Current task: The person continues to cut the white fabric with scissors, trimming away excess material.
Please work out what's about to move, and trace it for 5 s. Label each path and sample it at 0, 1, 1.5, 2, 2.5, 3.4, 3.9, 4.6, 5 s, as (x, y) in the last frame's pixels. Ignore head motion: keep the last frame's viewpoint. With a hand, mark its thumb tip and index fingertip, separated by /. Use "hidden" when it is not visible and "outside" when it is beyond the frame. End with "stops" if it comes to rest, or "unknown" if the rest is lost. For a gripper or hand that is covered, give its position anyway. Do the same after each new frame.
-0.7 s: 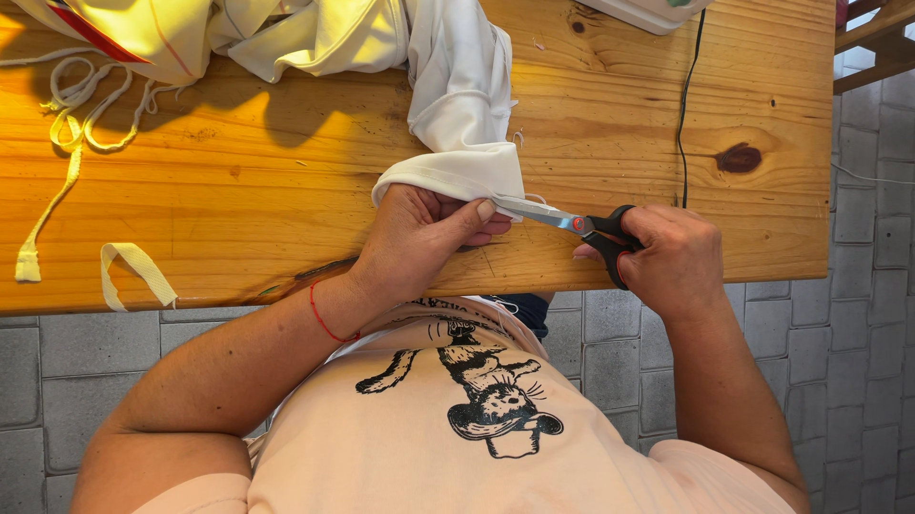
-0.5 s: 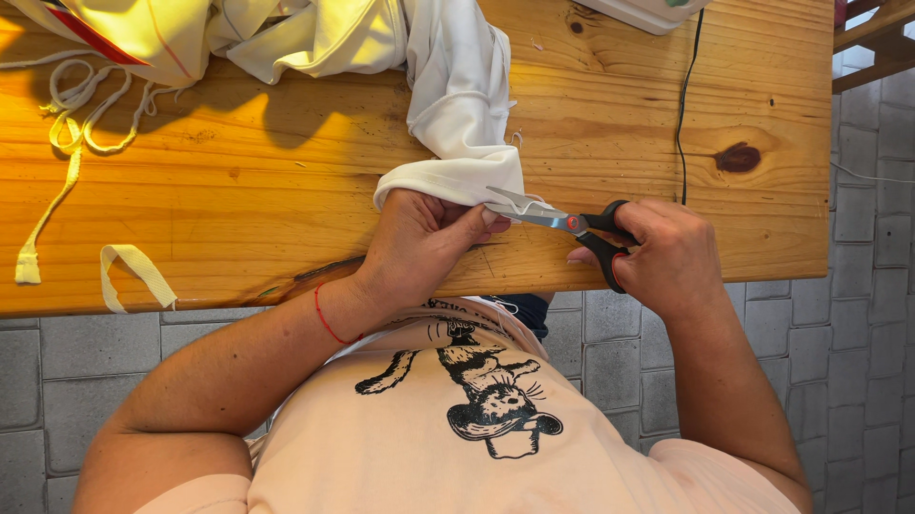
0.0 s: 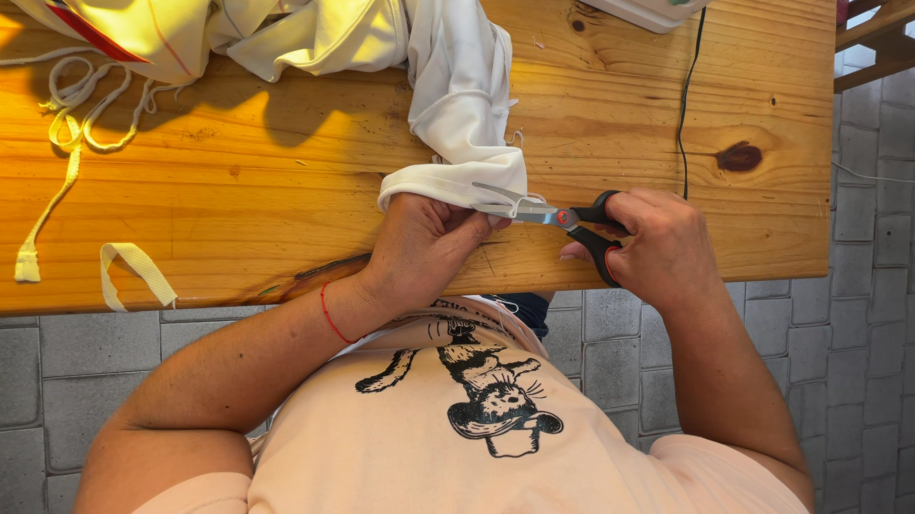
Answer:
black-handled scissors: (566, 218) (588, 221) (582, 222) (595, 212) (585, 213) (568, 210) (578, 213) (591, 219) (582, 216)
left hand: (500, 209)/(513, 192) (508, 213)/(513, 204) (519, 204)/(527, 194) (481, 169)/(486, 163) (494, 188)/(500, 187) (516, 201)/(523, 181) (518, 206)/(521, 184) (502, 208)/(510, 198) (508, 206)/(516, 196)
right hand: (563, 245)/(604, 230) (578, 244)/(620, 234) (572, 243)/(617, 236) (587, 226)/(630, 225) (581, 227)/(624, 226) (560, 239)/(602, 220) (570, 236)/(616, 231) (581, 245)/(622, 230) (574, 244)/(615, 228)

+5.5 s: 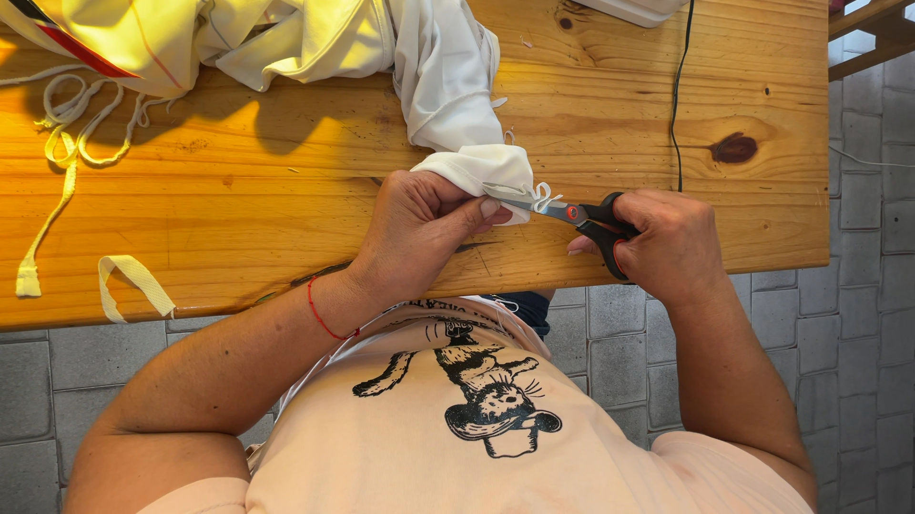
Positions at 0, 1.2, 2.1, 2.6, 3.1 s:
black-handled scissors: (575, 216) (597, 194) (549, 128) (513, 119) hidden
white fabric garment: (426, 80) (423, 79) outside outside outside
left hand: (500, 203)/(507, 195) (501, 197)/(510, 196) outside outside outside
right hand: (569, 239)/(613, 232) (568, 228)/(602, 221) (510, 130)/(526, 47) outside outside

